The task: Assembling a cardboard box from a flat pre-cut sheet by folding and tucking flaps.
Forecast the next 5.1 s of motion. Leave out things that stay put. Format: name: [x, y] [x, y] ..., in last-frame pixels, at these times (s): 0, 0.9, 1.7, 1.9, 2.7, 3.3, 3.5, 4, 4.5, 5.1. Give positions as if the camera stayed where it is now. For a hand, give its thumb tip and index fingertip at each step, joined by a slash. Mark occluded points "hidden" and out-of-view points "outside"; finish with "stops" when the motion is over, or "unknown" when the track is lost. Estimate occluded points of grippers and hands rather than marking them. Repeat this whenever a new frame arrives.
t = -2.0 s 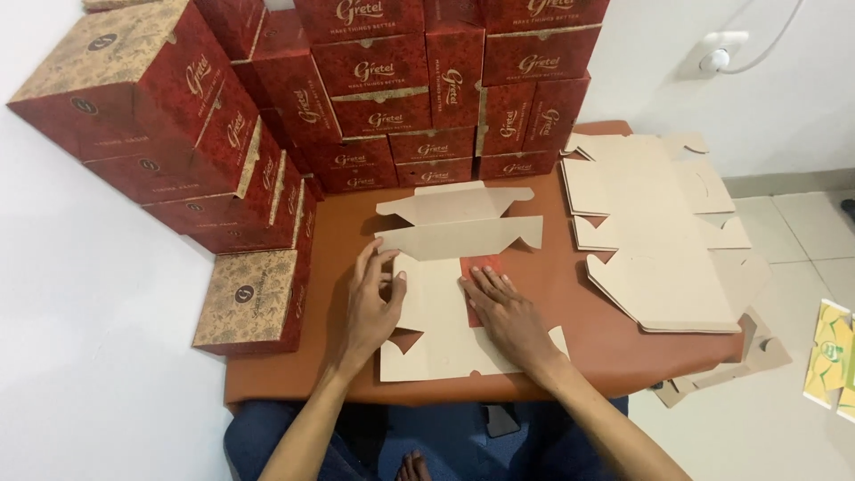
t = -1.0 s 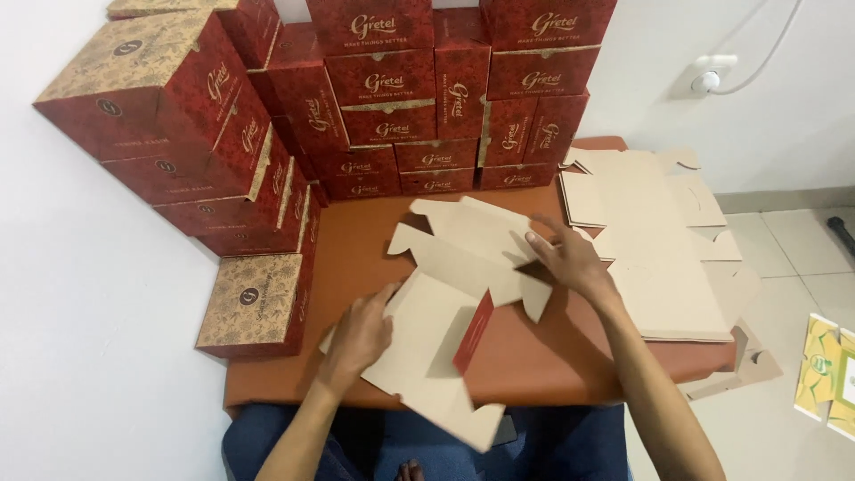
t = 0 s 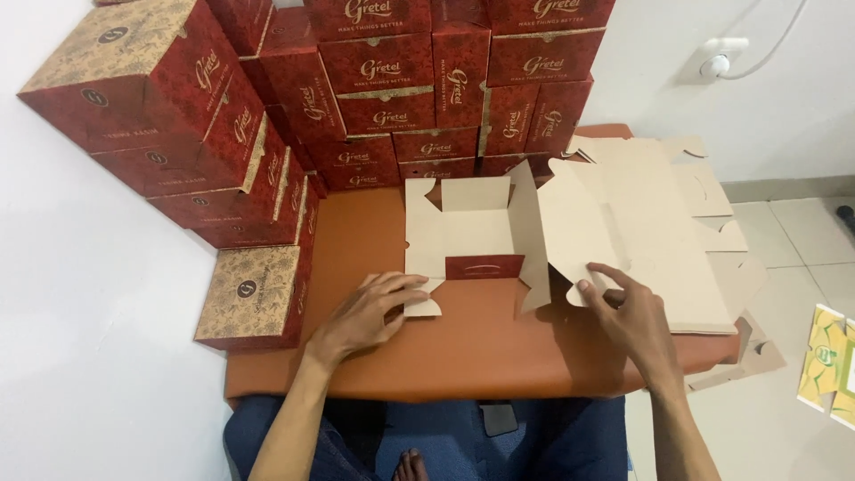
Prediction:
red and tan cardboard box: [492, 243] [469, 247] [463, 250] [465, 248] [466, 255] [452, 246] [451, 245] [448, 245] [447, 256] [481, 287]
left hand: [398, 317]/[425, 300] [425, 280]/[431, 268] [446, 288]/[441, 268] [443, 293]/[440, 271] [445, 296]/[439, 277] [446, 296]/[440, 277] [445, 294]/[439, 277] [444, 294]/[440, 276] [418, 284]/[424, 265] [401, 289]/[410, 268]
right hand: [582, 287]/[588, 271] [470, 279]/[459, 272] [462, 289]/[450, 275] [460, 291]/[450, 275] [552, 325]/[522, 293] [473, 279]/[473, 274] [471, 279]/[472, 278] [464, 289]/[470, 281] [474, 301]/[475, 302] [531, 247]/[522, 246]

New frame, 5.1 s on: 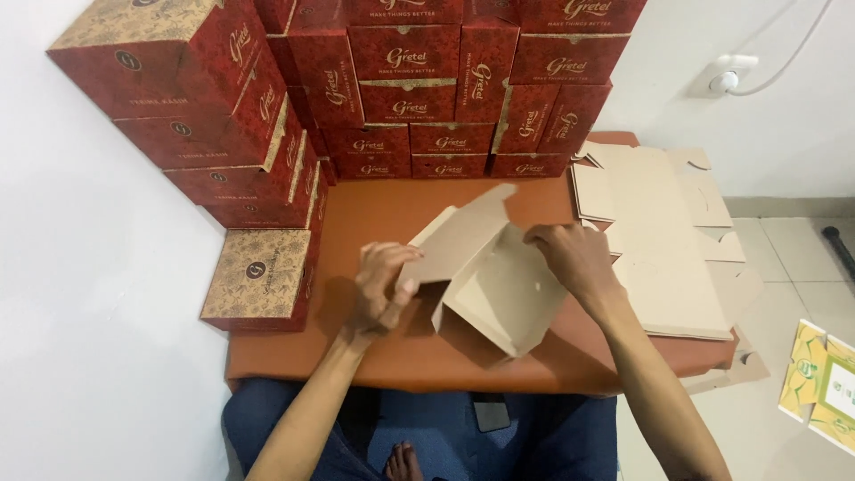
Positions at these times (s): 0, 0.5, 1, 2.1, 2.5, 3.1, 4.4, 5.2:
red and tan cardboard box: [492, 283] [472, 265] [472, 255] [471, 254] [472, 255] [466, 254] [465, 255] [476, 281]
left hand: [415, 280]/[424, 260] [455, 338]/[447, 313] [464, 324]/[458, 293] [456, 319]/[467, 294] [429, 332]/[458, 304] [450, 281]/[453, 277] [459, 296]/[462, 286] [417, 281]/[433, 274]
right hand: [541, 246]/[531, 245] [502, 216]/[490, 208] [511, 320]/[520, 310] [505, 296]/[520, 295] [494, 293]/[501, 281] [495, 291]/[498, 282] [491, 299]/[497, 289] [531, 300]/[529, 286]

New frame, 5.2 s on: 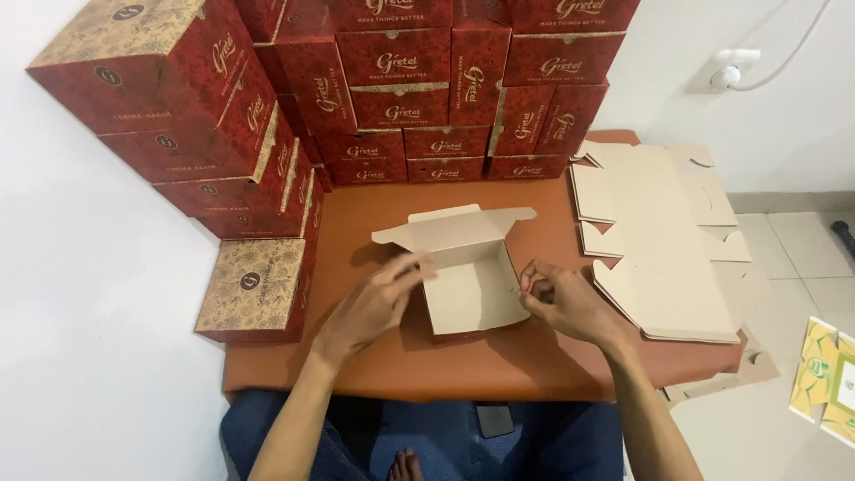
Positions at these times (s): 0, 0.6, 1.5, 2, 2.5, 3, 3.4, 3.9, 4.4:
left hand: [410, 286]/[425, 278] [378, 242]/[382, 226] [415, 274]/[415, 237] [415, 296]/[427, 250] [441, 290]/[425, 242] [420, 297]/[429, 249] [427, 289]/[438, 249] [424, 289]/[435, 249] [433, 295]/[431, 251]
right hand: [527, 301]/[524, 287] [534, 210]/[524, 205] [516, 277]/[522, 218] [518, 295]/[507, 236] [512, 278]/[517, 222] [520, 305]/[512, 240] [526, 278]/[505, 229] [511, 266]/[497, 229] [526, 300]/[510, 232]

